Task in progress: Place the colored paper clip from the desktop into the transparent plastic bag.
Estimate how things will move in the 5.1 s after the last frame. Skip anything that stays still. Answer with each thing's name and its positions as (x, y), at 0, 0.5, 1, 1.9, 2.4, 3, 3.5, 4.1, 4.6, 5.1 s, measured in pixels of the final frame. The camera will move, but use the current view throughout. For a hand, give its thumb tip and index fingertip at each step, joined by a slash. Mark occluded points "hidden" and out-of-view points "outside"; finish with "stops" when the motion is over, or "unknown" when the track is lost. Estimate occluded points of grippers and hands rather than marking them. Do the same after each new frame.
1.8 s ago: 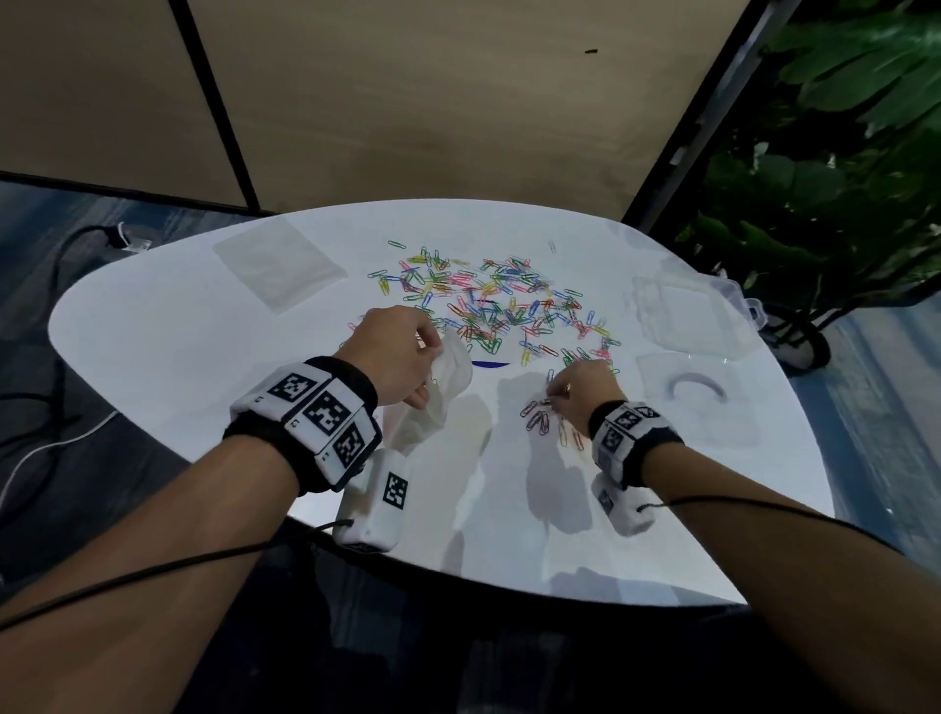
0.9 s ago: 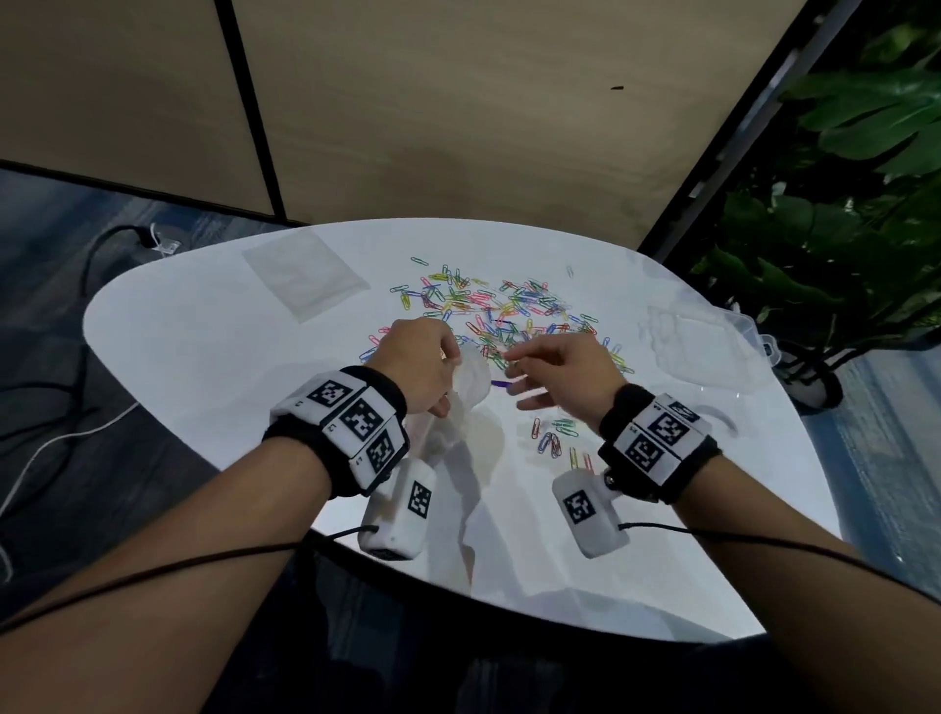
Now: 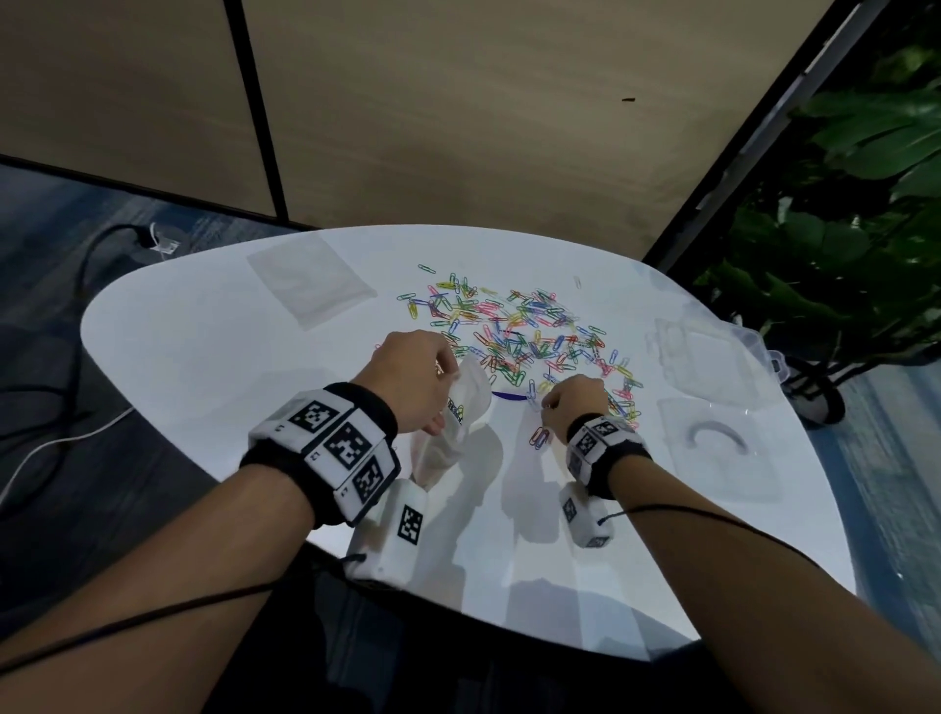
transparent plastic bag: (453, 415) (463, 416) (458, 407) (460, 413) (454, 430) (457, 406) (453, 410) (466, 407) (488, 436) (497, 400)
bunch of colored paper clips: (545, 400) (492, 394) hidden hidden hidden hidden hidden hidden hidden hidden
bunch of colored paper clips: hidden hidden (607, 408) (580, 380) (466, 388) hidden hidden hidden hidden hidden
bunch of colored paper clips: hidden hidden hidden hidden hidden (596, 412) (553, 374) (571, 367) (506, 374) hidden
left hand: (450, 372)/(452, 378) (461, 370)/(465, 374) (450, 367)/(457, 370) (455, 371)/(462, 374) (456, 368)/(462, 373) (444, 371)/(458, 369) (437, 372)/(452, 373) (455, 371)/(466, 370) (488, 372)/(501, 372) (481, 359)/(495, 360)
right hand: (555, 413)/(551, 424) (486, 376)/(484, 373) (535, 470)/(505, 438) (572, 384)/(574, 382) (476, 393)/(463, 387) (580, 478)/(625, 419) (545, 380)/(558, 353) (572, 371)/(569, 367) (516, 377)/(504, 371) (586, 378)/(598, 356)

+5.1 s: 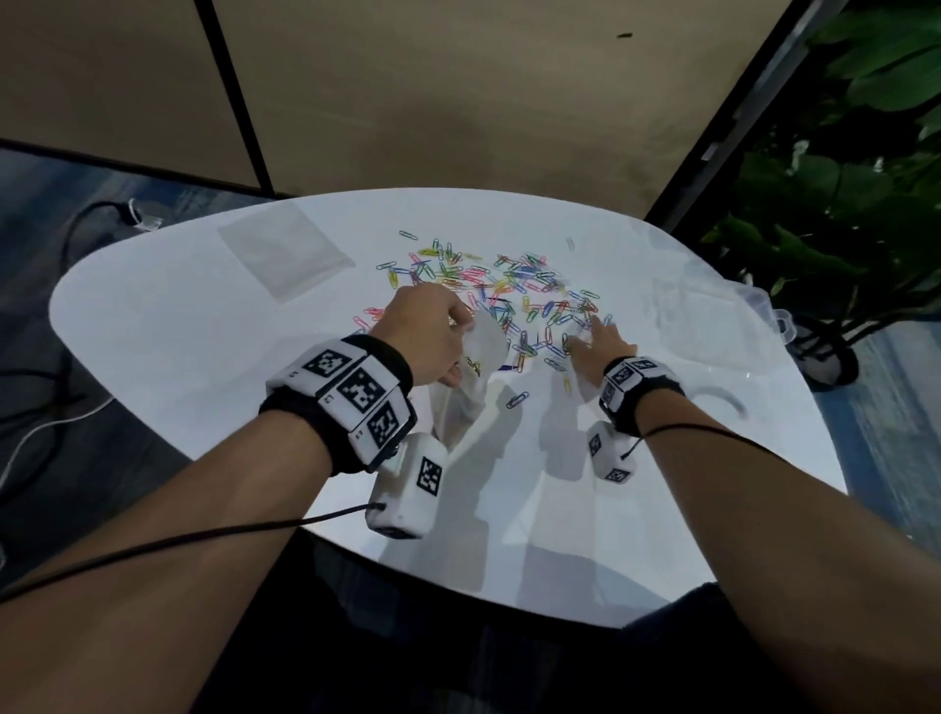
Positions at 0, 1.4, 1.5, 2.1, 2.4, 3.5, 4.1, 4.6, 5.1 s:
transparent plastic bag: (472, 371) (457, 394) (450, 393) (438, 368) (437, 368) (441, 385) (418, 366) (323, 347) (327, 345)
bunch of colored paper clips: hidden hidden hidden (529, 345) (521, 334) (462, 318) hidden hidden hidden
left hand: (454, 329)/(470, 329) (450, 339)/(463, 335) (445, 338)/(457, 333) (411, 331)/(428, 328) (408, 330)/(425, 328) (426, 328)/(442, 324) (385, 317)/(404, 319) (291, 300)/(308, 305) (298, 298)/(317, 304)
right hand: (576, 345)/(590, 322) (479, 348)/(461, 341) (480, 351)/(455, 342) (509, 396)/(550, 353) (504, 350)/(538, 315) (461, 327)/(456, 326) (468, 306)/(453, 303) (475, 354)/(473, 330) (495, 310)/(493, 301)

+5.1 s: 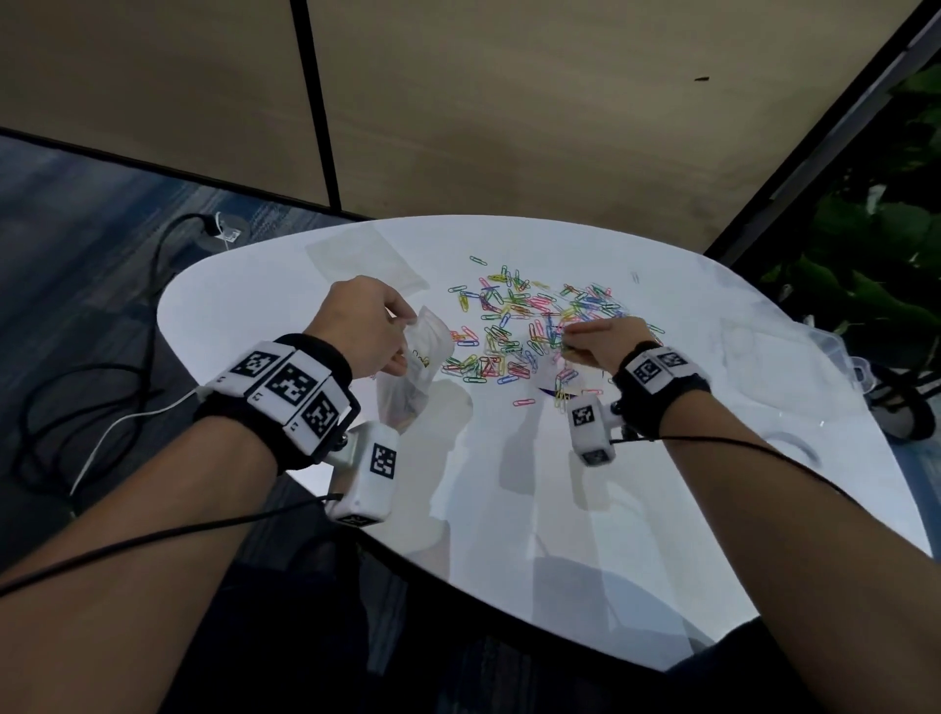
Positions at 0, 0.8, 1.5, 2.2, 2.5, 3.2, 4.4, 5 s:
transparent plastic bag: (416, 365) (401, 371) (316, 345) (388, 354) (397, 379) (388, 349) (431, 368) (440, 370)
bunch of colored paper clips: (557, 340) (407, 345) hidden hidden hidden hidden hidden hidden
bunch of colored paper clips: hidden hidden (449, 340) (464, 303) (399, 329) hidden hidden hidden
bunch of colored paper clips: hidden hidden hidden hidden hidden (466, 367) (453, 323) hidden
left hand: (395, 319)/(410, 326) (366, 313)/(385, 318) (282, 299)/(299, 302) (360, 310)/(378, 314) (384, 318)/(400, 323) (350, 316)/(372, 312) (408, 325)/(428, 328) (409, 322)/(431, 325)
right hand: (567, 339)/(565, 331) (410, 302)/(406, 313) (407, 384)/(393, 348) (465, 297)/(465, 292) (410, 335)/(408, 338) (428, 406)/(422, 373) (465, 323)/(455, 319) (490, 326)/(462, 321)

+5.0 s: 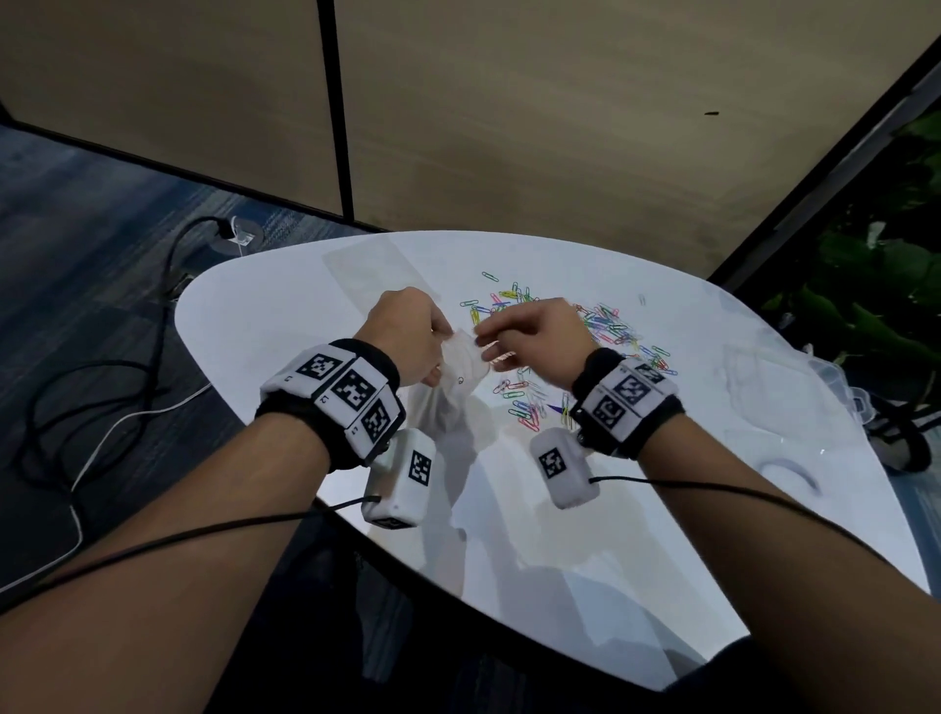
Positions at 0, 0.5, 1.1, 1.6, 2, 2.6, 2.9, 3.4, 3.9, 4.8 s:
transparent plastic bag: (454, 383) (450, 378) (447, 378) (447, 380) (442, 397) (407, 364) (400, 363) (404, 366) (439, 376) (443, 373)
bunch of colored paper clips: hidden (532, 409) (523, 379) (527, 327) (455, 351) hidden hidden hidden hidden hidden
bunch of colored paper clips: hidden hidden hidden hidden hidden (471, 366) (489, 377) (520, 397) (513, 349) hidden
left hand: (427, 335)/(447, 338) (425, 340)/(443, 338) (421, 341)/(440, 340) (422, 338)/(440, 337) (432, 341)/(449, 343) (372, 328)/(389, 328) (373, 322)/(391, 326) (374, 333)/(397, 330) (412, 344)/(439, 340) (416, 338)/(432, 339)
right hand: (505, 342)/(479, 336) (530, 425)/(563, 384) (539, 397)/(533, 398) (534, 326)/(529, 323) (467, 360)/(465, 352) (490, 312)/(471, 310) (447, 388)/(447, 351) (524, 431)/(518, 419) (516, 347)/(517, 343) (514, 392)/(533, 372)

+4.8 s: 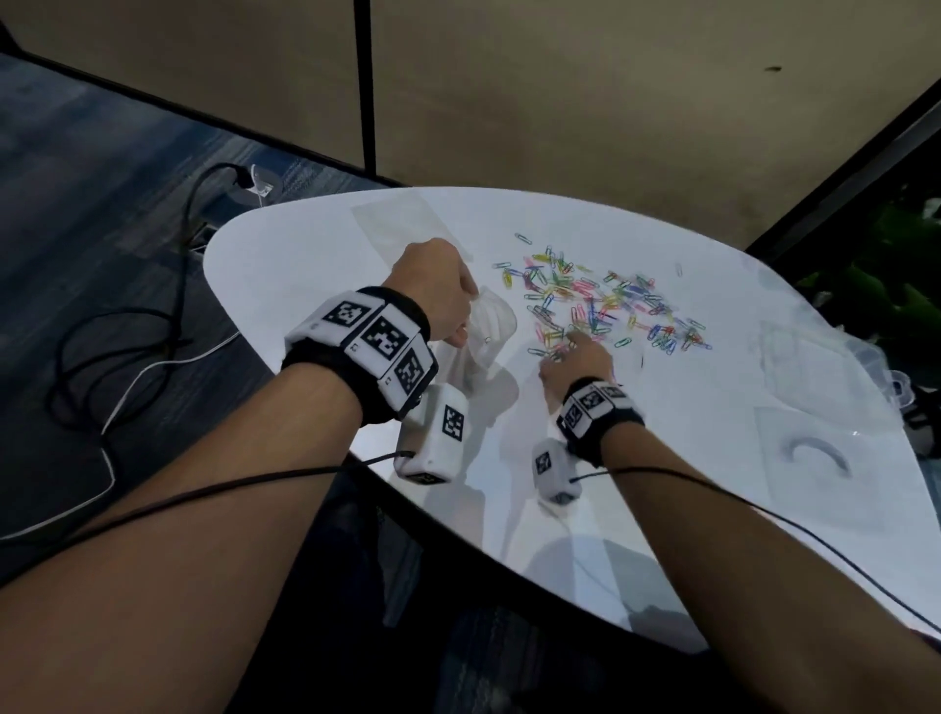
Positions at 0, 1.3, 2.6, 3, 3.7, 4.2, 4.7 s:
transparent plastic bag: (482, 336) (493, 339) (490, 339) (513, 338) (531, 343) (517, 340) (520, 341)
bunch of colored paper clips: (559, 349) (532, 285) hidden hidden hidden hidden hidden
bunch of colored paper clips: hidden hidden (588, 341) (575, 290) hidden hidden hidden
left hand: (457, 297)/(473, 299) (471, 301)/(489, 301) (467, 297)/(487, 298) (491, 305)/(511, 304) (509, 302)/(526, 307) (493, 300)/(509, 302) (498, 301)/(516, 304)
right hand: (544, 359)/(564, 340) (534, 290)/(531, 284) (598, 340)/(592, 341) (584, 282)/(573, 284) (585, 313)/(571, 295) (566, 345)/(590, 332) (566, 374)/(556, 338)

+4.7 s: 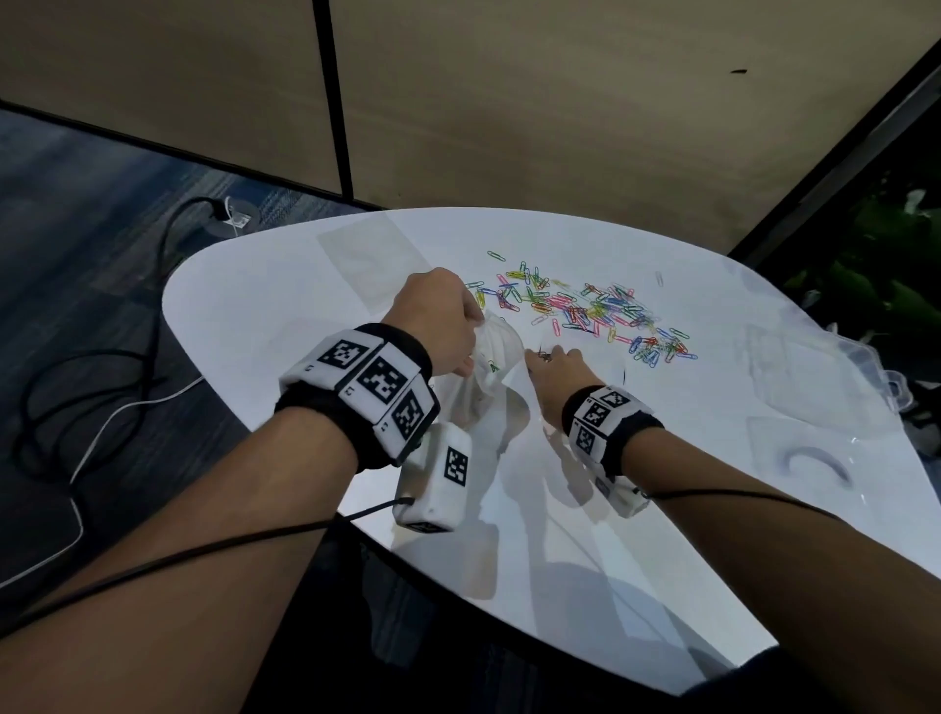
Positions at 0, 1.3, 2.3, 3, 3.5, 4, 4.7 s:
transparent plastic bag: (485, 365) (532, 356) (535, 359) (542, 346) (528, 343) (532, 346) (539, 380)
bunch of colored paper clips: (656, 349) (656, 349) (642, 329) hidden hidden hidden hidden
bunch of colored paper clips: hidden hidden hidden hidden (616, 301) (618, 329) (557, 333)
left hand: (459, 324)/(480, 326) (516, 312)/(528, 314) (524, 313)/(537, 315) (526, 299)/(538, 307) (517, 291)/(531, 297) (522, 297)/(536, 299) (547, 317)/(563, 332)
right hand: (546, 393)/(534, 355) (652, 312)/(655, 302) (637, 333)/(637, 325) (616, 293)/(602, 295) (619, 269)/(628, 271) (619, 322)/(621, 324) (566, 342)/(544, 342)

